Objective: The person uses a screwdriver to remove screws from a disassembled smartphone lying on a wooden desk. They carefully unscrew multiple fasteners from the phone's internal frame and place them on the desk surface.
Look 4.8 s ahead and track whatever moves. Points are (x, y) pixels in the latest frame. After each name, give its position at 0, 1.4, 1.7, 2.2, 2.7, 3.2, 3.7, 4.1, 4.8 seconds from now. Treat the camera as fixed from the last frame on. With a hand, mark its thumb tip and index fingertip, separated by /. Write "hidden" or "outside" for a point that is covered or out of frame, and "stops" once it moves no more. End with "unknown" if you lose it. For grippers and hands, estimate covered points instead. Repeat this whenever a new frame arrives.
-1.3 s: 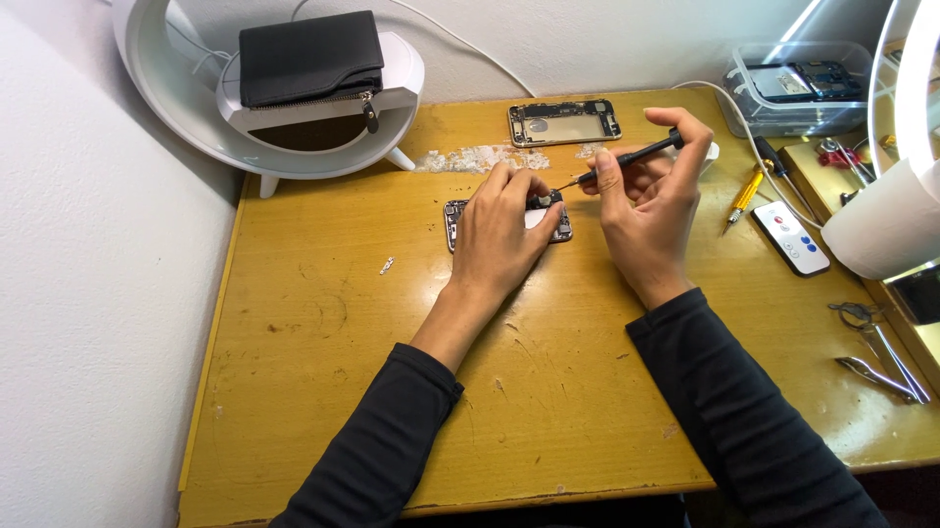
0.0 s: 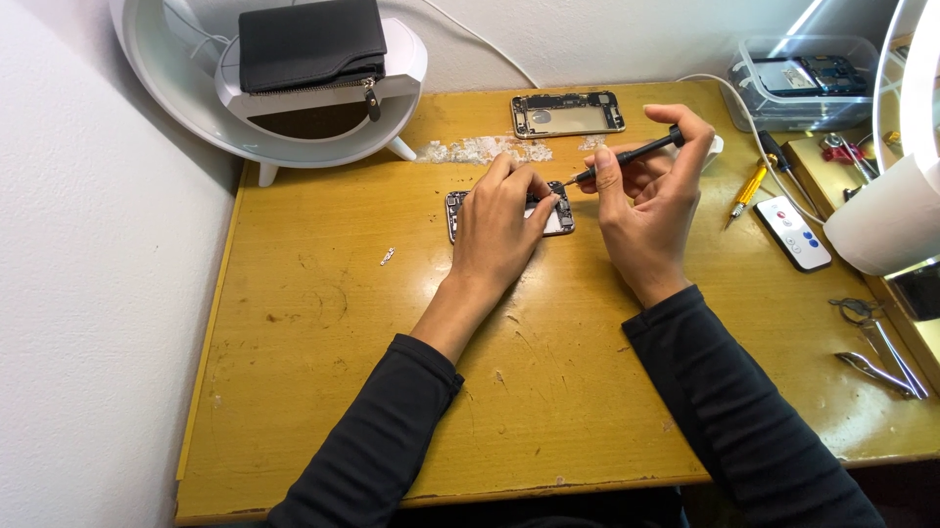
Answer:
black precision screwdriver: (626, 157) (624, 165) (624, 167) (620, 168) (587, 165) (592, 162) (578, 175) (585, 168) (615, 161)
right hand: (602, 145)/(653, 110) (606, 152)/(645, 114) (604, 155)/(641, 115) (601, 157)/(633, 115) (567, 161)/(566, 114) (561, 153)/(579, 115) (548, 158)/(557, 135) (565, 161)/(573, 114) (589, 159)/(643, 107)

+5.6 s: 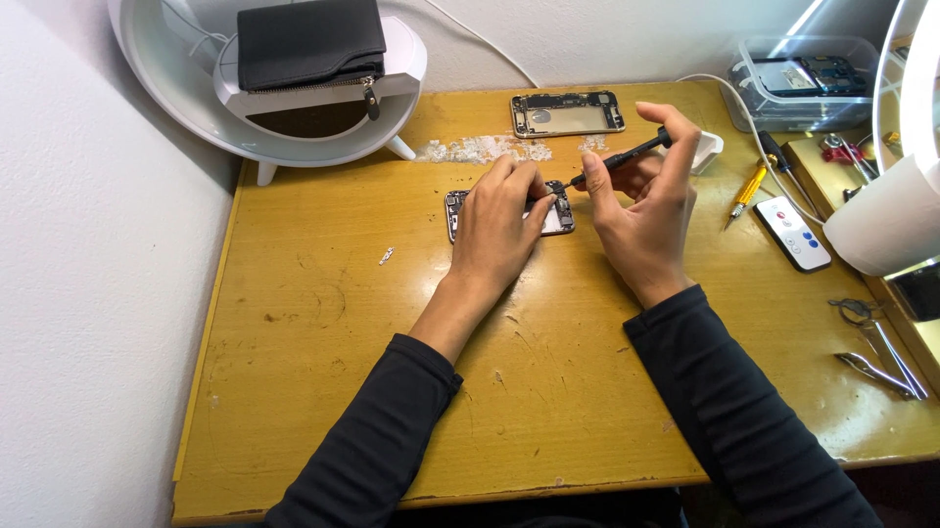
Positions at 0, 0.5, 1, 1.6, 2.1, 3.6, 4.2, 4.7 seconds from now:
black precision screwdriver: (617, 161) (617, 160) (617, 162) (612, 164) (590, 160) (625, 141) (630, 148) (625, 152)
right hand: (591, 157)/(646, 108) (594, 155)/(649, 106) (599, 149)/(638, 101) (591, 155)/(628, 105) (568, 159)/(582, 105) (602, 140)/(641, 100) (612, 143)/(659, 100) (603, 149)/(645, 109)

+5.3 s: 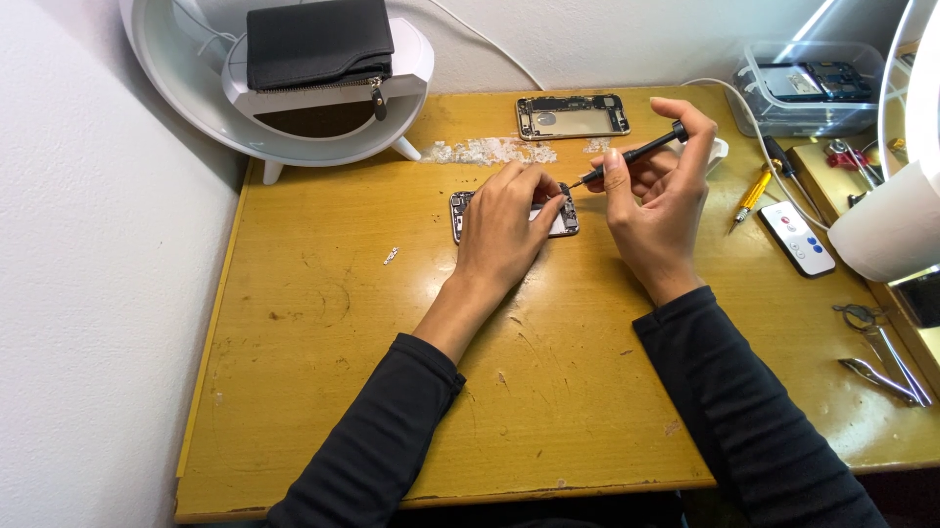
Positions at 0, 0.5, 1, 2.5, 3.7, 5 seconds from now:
black precision screwdriver: (630, 155) (625, 157) (625, 158) (613, 171) (610, 172) (656, 139)
right hand: (608, 152)/(650, 113) (598, 157)/(641, 115) (600, 156)/(642, 116) (590, 167)/(622, 114) (590, 171)/(621, 106) (632, 135)/(685, 91)

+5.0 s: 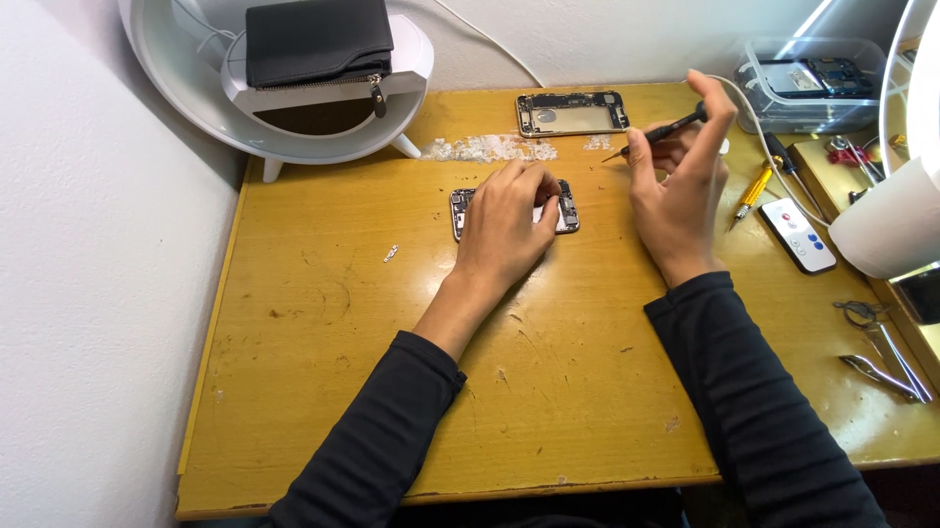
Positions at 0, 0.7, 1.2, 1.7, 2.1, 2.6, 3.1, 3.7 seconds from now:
black precision screwdriver: (656, 135) (656, 138) (635, 154) (630, 157) (630, 158) (629, 158) (612, 174) (613, 175)
left hand: (549, 198)/(551, 198) (552, 198)/(552, 198) (569, 202)/(554, 196) (564, 201)/(552, 202) (564, 200)/(552, 201) (563, 203)/(559, 197) (555, 202)/(557, 199) (555, 204)/(557, 199)
right hand: (633, 131)/(686, 86) (627, 133)/(681, 95) (608, 146)/(661, 106) (603, 152)/(654, 110) (602, 153)/(651, 111) (609, 152)/(663, 100) (591, 174)/(620, 113) (596, 172)/(619, 114)

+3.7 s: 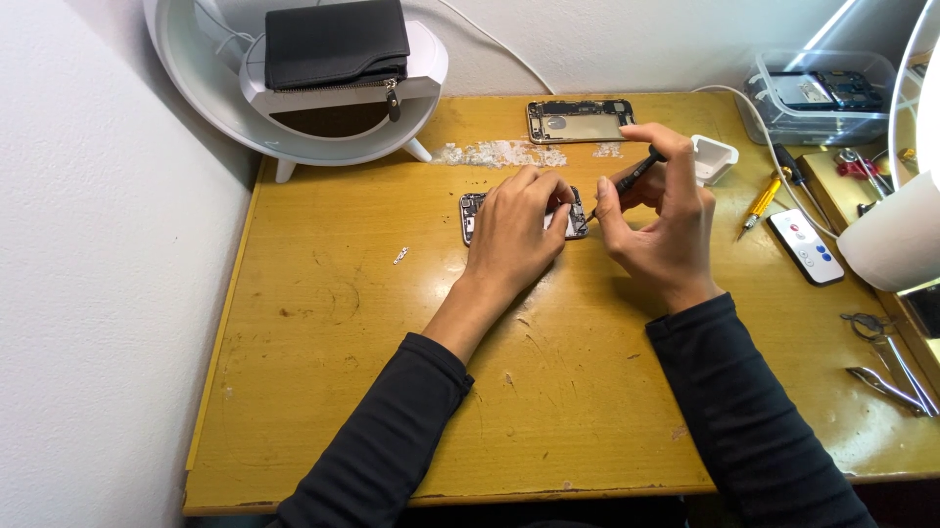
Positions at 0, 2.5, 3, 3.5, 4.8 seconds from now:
black precision screwdriver: (624, 182) (610, 184) (672, 155) (662, 154) (636, 174)
right hand: (608, 178)/(633, 122) (581, 187)/(596, 144) (646, 144)/(712, 90) (645, 147)/(691, 98) (617, 165)/(667, 118)

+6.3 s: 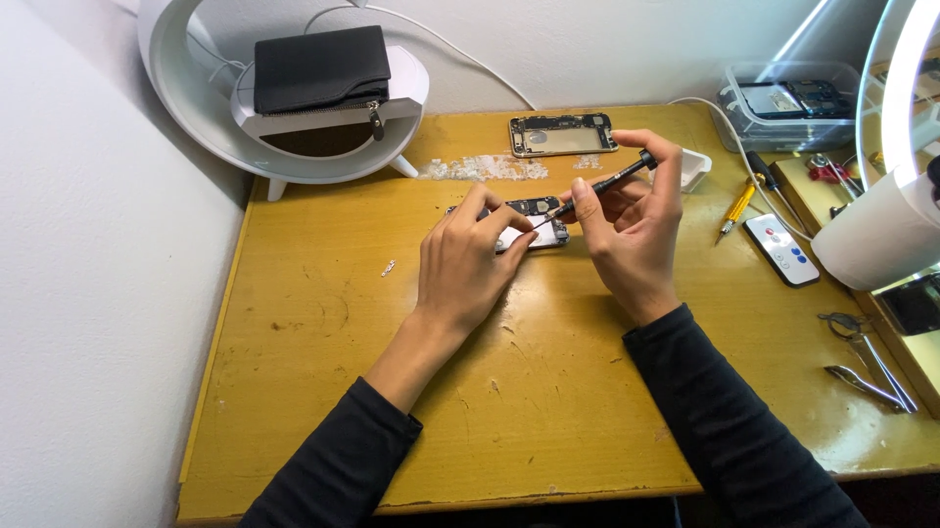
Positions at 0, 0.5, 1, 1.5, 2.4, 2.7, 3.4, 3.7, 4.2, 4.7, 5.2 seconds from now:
black precision screwdriver: (598, 189) (597, 190) (605, 188) (601, 189) (591, 188) (574, 191) (724, 133) (759, 131) (740, 146) (658, 138) (566, 172)
opened smartphone with logic board and silver interior: (507, 226) (507, 226) (507, 226) (507, 226) (507, 226) (507, 226) (507, 226) (508, 225) (504, 221) (495, 187) (470, 195)
small white plastic holder: (695, 167) (695, 167) (695, 167) (695, 167) (695, 167) (695, 167) (695, 167) (695, 167) (680, 171) (598, 171) (512, 239)
left hand: (529, 236)/(525, 232) (533, 240)/(523, 230) (534, 254)/(525, 239) (533, 251)/(525, 243) (533, 252)/(527, 243) (533, 254)/(527, 243) (520, 227)/(504, 220) (499, 228)/(473, 204) (494, 207)/(469, 204) (475, 173)/(463, 171) (450, 178)/(440, 170)
right hand: (577, 182)/(619, 133) (579, 182)/(619, 136) (589, 185)/(607, 142) (584, 186)/(600, 142) (567, 188)/(576, 139) (545, 188)/(553, 149) (686, 144)/(665, 119) (695, 154)/(711, 130) (683, 176)/(701, 154) (596, 179)/(618, 149) (541, 217)/(535, 179)

